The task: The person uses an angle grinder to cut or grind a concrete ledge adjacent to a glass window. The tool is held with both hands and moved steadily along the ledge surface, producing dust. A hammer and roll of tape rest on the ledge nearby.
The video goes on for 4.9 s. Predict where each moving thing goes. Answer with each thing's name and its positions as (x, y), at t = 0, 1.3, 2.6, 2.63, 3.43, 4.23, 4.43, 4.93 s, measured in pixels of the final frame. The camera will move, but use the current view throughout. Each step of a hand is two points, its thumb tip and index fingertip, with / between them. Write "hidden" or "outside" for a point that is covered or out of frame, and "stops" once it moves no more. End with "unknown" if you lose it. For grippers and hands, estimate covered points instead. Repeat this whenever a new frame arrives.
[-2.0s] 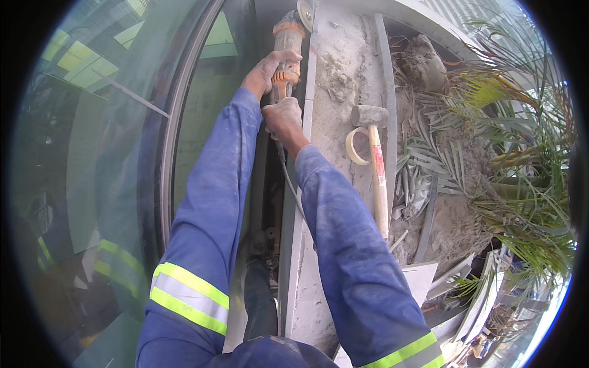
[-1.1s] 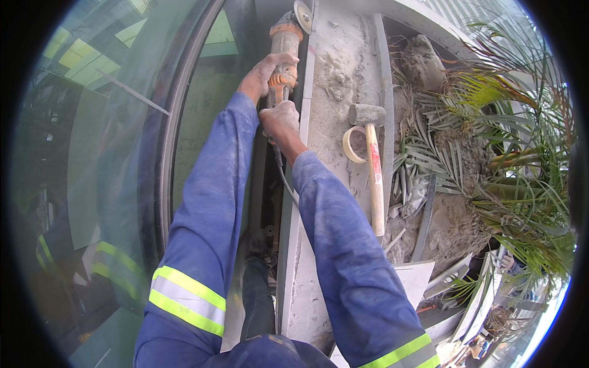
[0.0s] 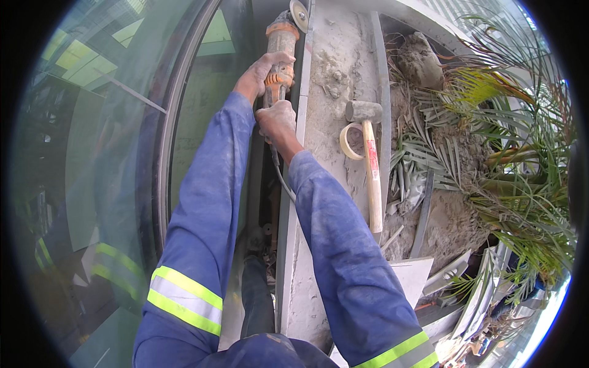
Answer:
orange angle grinder: (280, 52) (282, 54) (281, 58) (281, 58) (280, 56) (278, 59) (280, 58) (279, 64)

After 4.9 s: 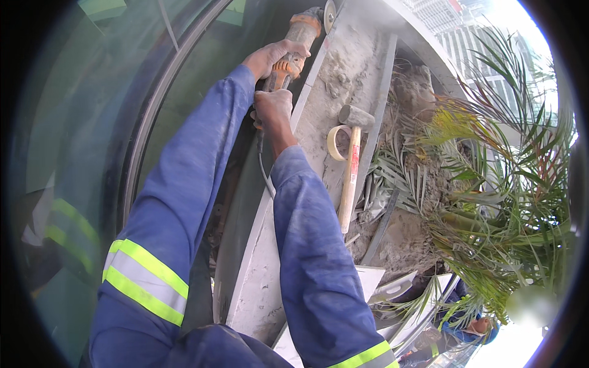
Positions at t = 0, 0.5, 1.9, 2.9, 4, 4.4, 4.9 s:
right hand: (260, 97)/(259, 106) (259, 100)/(258, 108) (255, 95)/(256, 104) (252, 104)/(255, 107) (255, 100)/(255, 104) (252, 101)/(253, 105) (250, 105)/(253, 107)

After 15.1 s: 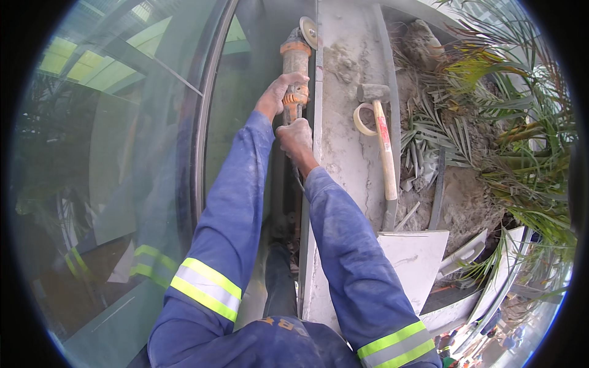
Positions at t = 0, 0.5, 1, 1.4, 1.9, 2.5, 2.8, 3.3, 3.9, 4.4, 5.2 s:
right hand: (283, 131)/(286, 132) (282, 133)/(287, 136) (282, 135)/(287, 137) (282, 135)/(287, 138) (285, 131)/(287, 136) (282, 136)/(287, 139) (283, 136)/(288, 142) (283, 139)/(287, 142) (284, 139)/(288, 143) (283, 143)/(287, 146) (285, 136)/(288, 142)

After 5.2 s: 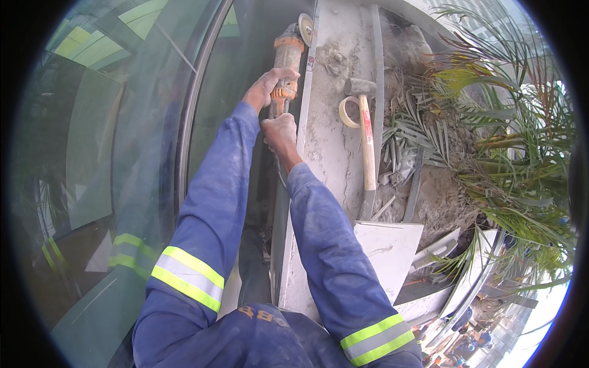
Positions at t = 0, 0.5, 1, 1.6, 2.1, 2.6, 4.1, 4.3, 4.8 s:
left hand: (298, 74)/(294, 75) (294, 80)/(292, 81) (295, 78)/(293, 80) (295, 81)/(292, 83) (294, 83)/(292, 85) (297, 79)/(295, 81) (296, 82)/(294, 82) (295, 82)/(293, 82) (292, 86)/(290, 87)
right hand: (268, 123)/(270, 129) (265, 132)/(270, 134) (266, 129)/(270, 132) (266, 132)/(270, 135) (268, 133)/(270, 139) (268, 130)/(271, 134) (267, 131)/(270, 137) (267, 130)/(269, 136) (264, 138)/(270, 139)

